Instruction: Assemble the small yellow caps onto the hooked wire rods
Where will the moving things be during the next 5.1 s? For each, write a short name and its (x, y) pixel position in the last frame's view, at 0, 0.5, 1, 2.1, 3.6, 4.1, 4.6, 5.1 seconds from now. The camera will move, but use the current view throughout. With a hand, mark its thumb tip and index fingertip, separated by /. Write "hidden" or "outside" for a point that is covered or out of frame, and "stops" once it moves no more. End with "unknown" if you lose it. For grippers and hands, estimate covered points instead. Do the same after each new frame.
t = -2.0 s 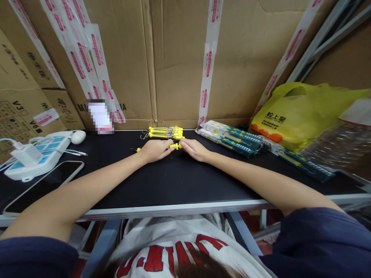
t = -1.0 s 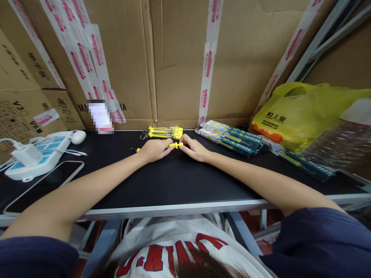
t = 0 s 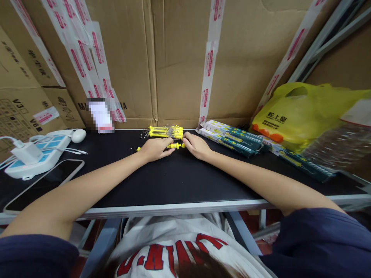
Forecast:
small yellow cap: (176, 146) (176, 145) (177, 144) (177, 139) (177, 138) (180, 143) (179, 142) (178, 146)
left hand: (173, 149)/(169, 146) (175, 151)/(172, 142) (174, 147)/(172, 143) (173, 142)/(173, 136) (173, 142)/(172, 136) (175, 146)/(172, 143) stops
right hand: (182, 140)/(182, 142) (177, 149)/(178, 147) (177, 150)/(180, 144) (177, 145)/(183, 141) (182, 144)/(183, 145) (181, 145)/(177, 142) (180, 145)/(176, 144) (180, 147)/(176, 147)

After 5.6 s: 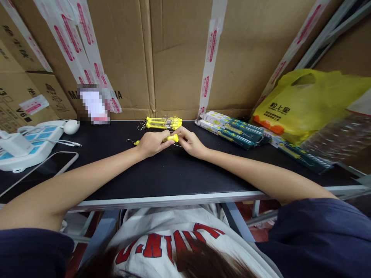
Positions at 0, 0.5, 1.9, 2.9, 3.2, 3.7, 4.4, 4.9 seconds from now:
small yellow cap: (175, 138) (174, 137) (173, 138) (173, 136) (173, 132) (172, 129) (173, 130) (174, 134)
left hand: (175, 141)/(166, 141) (174, 139)/(165, 139) (174, 141)/(164, 142) (170, 134)/(165, 139) (168, 135)/(168, 133) (168, 132)/(166, 128) (169, 133)/(167, 131) (170, 136)/(167, 137)
right hand: (176, 137)/(173, 139) (174, 136)/(172, 137) (174, 138)/(172, 137) (170, 134)/(171, 134) (173, 138)/(180, 134) (173, 137)/(171, 139) (175, 131)/(178, 134) (173, 135)/(173, 133)

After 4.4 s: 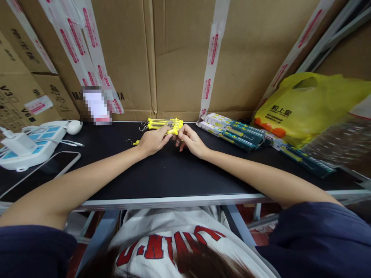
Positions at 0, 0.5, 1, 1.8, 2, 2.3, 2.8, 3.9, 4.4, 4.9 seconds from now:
yellow rod with wire hook: (154, 137) (155, 140) (154, 140) (155, 139) (156, 140) (162, 145) (155, 141) (152, 141) stops
small yellow cap: (175, 131) (176, 135) (176, 134) (176, 135) (178, 135) (185, 144) (178, 137) (174, 137) stops
left hand: (171, 134)/(169, 132) (172, 137)/(169, 138) (172, 137)/(168, 137) (172, 137)/(168, 140) (172, 137)/(167, 139) (177, 144)/(173, 143) (173, 139)/(168, 141) (171, 140)/(167, 140) (172, 141)/(171, 138) (172, 141)/(171, 138)
right hand: (177, 132)/(180, 135) (175, 136)/(175, 135) (174, 136)/(174, 134) (173, 135)/(176, 136) (174, 134)/(175, 135) (180, 129)/(179, 132) (176, 142)/(175, 138) (177, 144)/(175, 134) (184, 141)/(180, 139) (176, 141)/(176, 137)

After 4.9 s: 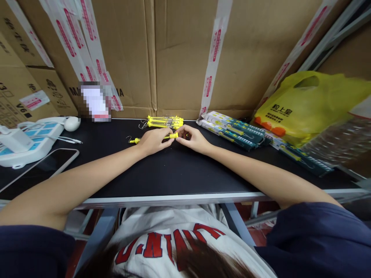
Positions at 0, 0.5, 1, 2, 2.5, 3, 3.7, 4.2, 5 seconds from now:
small yellow cap: (174, 136) (178, 132) (176, 142) (178, 134) (177, 135) (177, 133) (177, 134) (178, 133) (183, 131)
left hand: (172, 139)/(171, 136) (171, 137)/(169, 135) (170, 140)/(168, 139) (180, 157)/(172, 154) (180, 158)/(171, 154) (181, 157)/(173, 153) (182, 158)/(173, 153) (177, 140)/(170, 139) (174, 140)/(171, 140)
right hand: (176, 139)/(177, 135) (179, 132)/(181, 130) (175, 143)/(173, 140) (179, 130)/(179, 129) (178, 131)/(177, 130) (178, 129)/(178, 129) (178, 129)/(179, 132) (179, 128)/(181, 131) (180, 134)/(179, 131)

